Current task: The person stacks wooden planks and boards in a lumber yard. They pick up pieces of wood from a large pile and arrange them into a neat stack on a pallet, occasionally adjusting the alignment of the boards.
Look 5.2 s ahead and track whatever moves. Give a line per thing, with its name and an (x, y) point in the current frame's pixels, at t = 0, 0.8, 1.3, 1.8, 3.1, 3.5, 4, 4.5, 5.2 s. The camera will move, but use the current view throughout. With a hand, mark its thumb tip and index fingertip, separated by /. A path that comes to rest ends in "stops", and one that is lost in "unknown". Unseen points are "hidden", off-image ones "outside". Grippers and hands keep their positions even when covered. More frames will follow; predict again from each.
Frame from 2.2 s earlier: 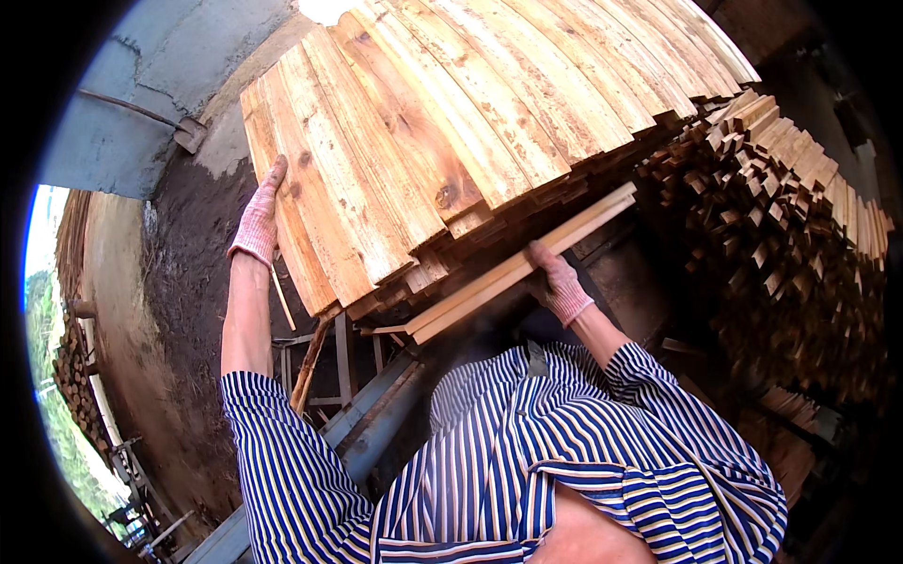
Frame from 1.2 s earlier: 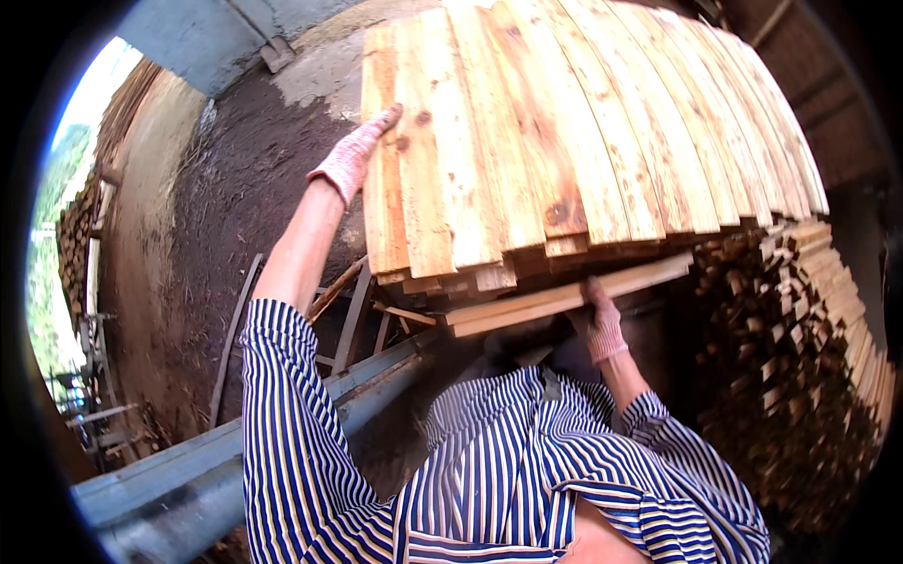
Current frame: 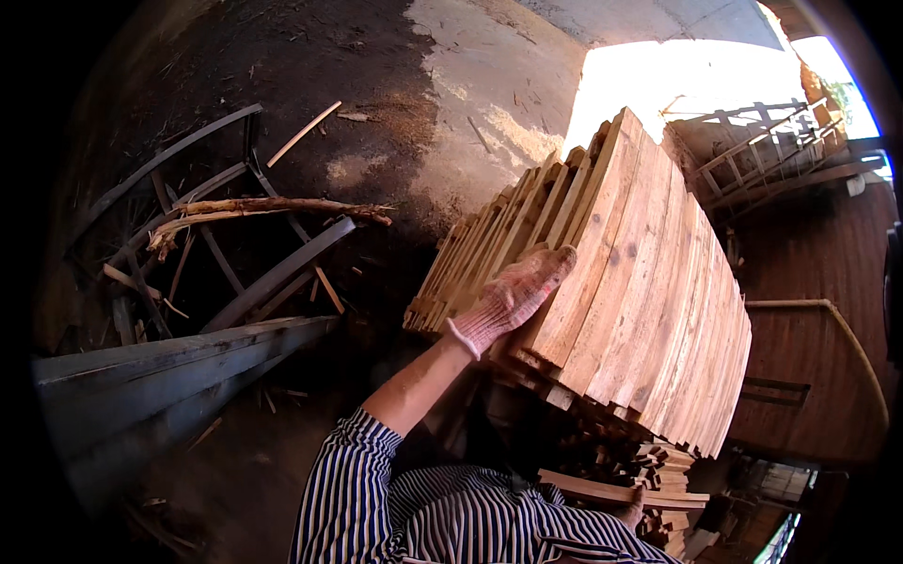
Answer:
small bundle of wooden slats: (624, 495) (650, 459) (642, 468) (668, 474) (709, 234) stops
small bundle of wooden slats: hidden hidden hidden hidden (691, 467) (691, 467) (691, 467) (697, 461) (729, 466)
right hand: (646, 485)/(632, 476) (689, 461)/(682, 452) (680, 465)/(672, 457) (702, 467)/(698, 462) (736, 420)/(759, 426) (608, 482)/(598, 490) (625, 476)/(618, 479) (660, 445)/(654, 460) (707, 477)/(698, 474)

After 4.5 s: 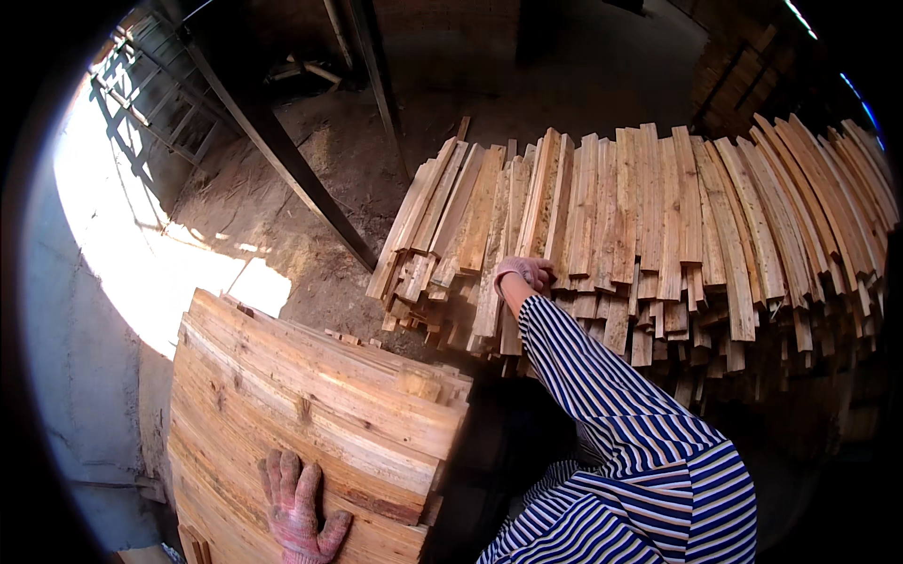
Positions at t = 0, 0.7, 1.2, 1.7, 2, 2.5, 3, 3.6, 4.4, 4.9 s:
small bundle of wooden slats: (195, 547) (195, 547) (195, 547) outside outside (200, 561) (197, 560) (191, 547) outside outside
small bundle of wooden slats: (546, 200) (541, 206) (183, 561) (186, 451) (202, 442) (185, 415) (181, 383) stops
bundle of narrow wooden boards: hidden hidden hidden hidden hidden hidden hidden (555, 221) (559, 211) (561, 261)
left hand: (349, 514)/(310, 467) (321, 485)/(280, 425) (135, 528)/(148, 504) (205, 550)/(168, 551) outside/(193, 559) outside/(187, 548) (199, 505)/(173, 482) (181, 517)/(149, 501) (490, 321)/(460, 302) (531, 330)/(514, 313)
right hand: (519, 264)/(549, 269) (580, 240)/(571, 254) (439, 518)/(334, 436) (212, 413)/(171, 413) (220, 406)/(184, 406) (199, 392)/(172, 389) (188, 399)/(171, 402) (466, 233)/(487, 205) (553, 235)/(560, 224) (572, 288)/(557, 297)

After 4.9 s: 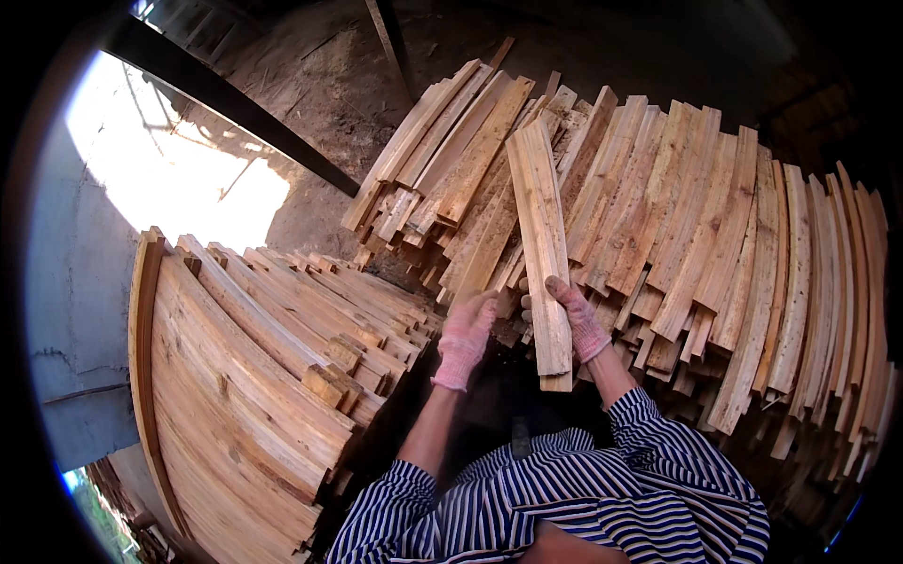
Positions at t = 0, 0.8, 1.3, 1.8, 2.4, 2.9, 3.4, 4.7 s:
bundle of narrow wooden boards: (542, 251) (560, 239) (584, 240) hidden hidden hidden outside outside
bundle of narrow wooden boards: (490, 240) (493, 202) (551, 233) (218, 472) hidden hidden outside hidden
left hand: (495, 311)/(483, 284) (472, 269)/(442, 247) (574, 313)/(537, 286) (215, 542)/(146, 335) (140, 540)/(117, 523) unknown
right hand: (551, 280)/(534, 282) (566, 282)/(561, 268) (569, 268)/(579, 243) (428, 521)/(423, 373) (169, 558)/(122, 503) (153, 548)/(109, 502) (276, 477)/(226, 448) (584, 453)/(644, 423)

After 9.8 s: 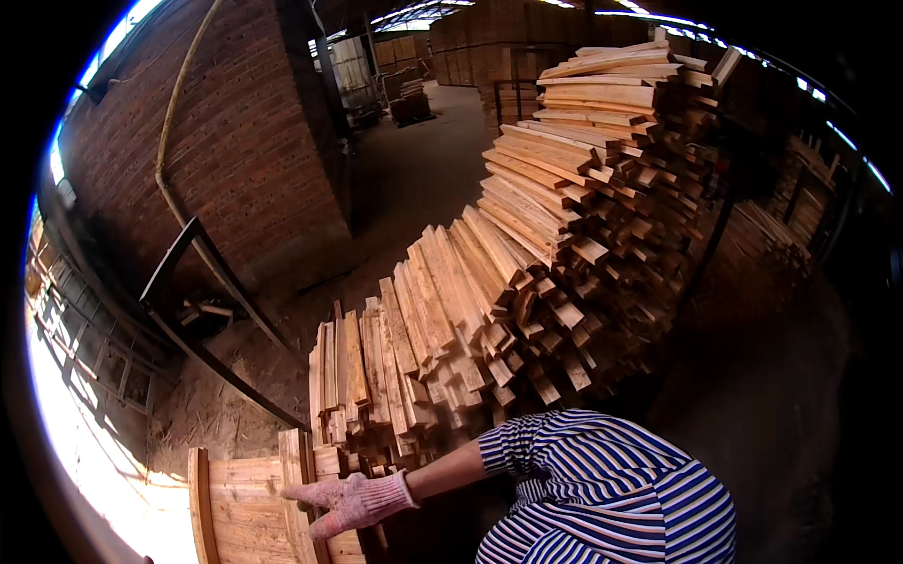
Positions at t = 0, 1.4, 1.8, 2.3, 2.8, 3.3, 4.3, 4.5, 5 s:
bundle of rough wooden planks: hidden (541, 169) (502, 218) (474, 329) (290, 405) outside hidden hidden hidden
bundle of thick wooden planks: hidden hidden hidden hidden hidden hidden (549, 175) (546, 173) (502, 190)
left hand: outside (516, 162)/(521, 172) (461, 225)/(487, 236) (455, 343)/(447, 336) (279, 465)/(237, 433) outside (484, 242)/(482, 241) (522, 184)/(518, 208) (492, 194)/(503, 205)
right hand: (319, 534)/(288, 487) (538, 154)/(566, 147) (500, 219)/(525, 207) (511, 354)/(495, 342) (352, 393)/(333, 387) outside/(226, 542) (569, 245)/(602, 226) (568, 211)/(600, 199) (518, 228)/(529, 241)

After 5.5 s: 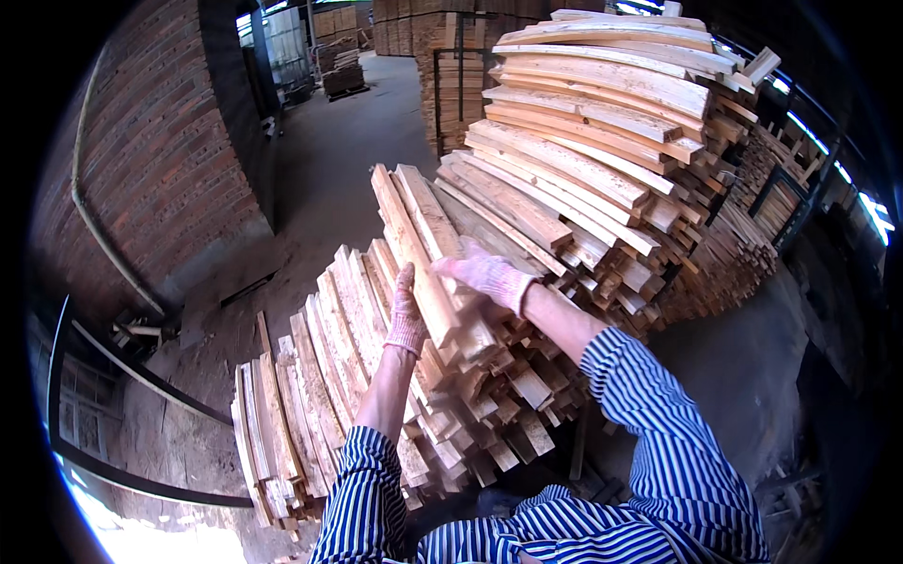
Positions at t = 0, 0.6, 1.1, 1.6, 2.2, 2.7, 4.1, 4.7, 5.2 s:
bundle of thick wooden planks: (430, 261) (458, 318) (456, 390) (350, 469) hidden hidden hidden hidden hidden
bundle of mixed wooden boards: hidden hidden hidden hidden hidden hidden (395, 334) (370, 333) (395, 399)
left hand: (406, 262)/(440, 262) (456, 318)/(457, 328) (438, 388)/(428, 378) (380, 522)/(323, 481) unknown
right hand: (433, 269)/(467, 237) (505, 348)/(496, 328) (530, 403)/(486, 407) (424, 460)/(405, 449) unknown

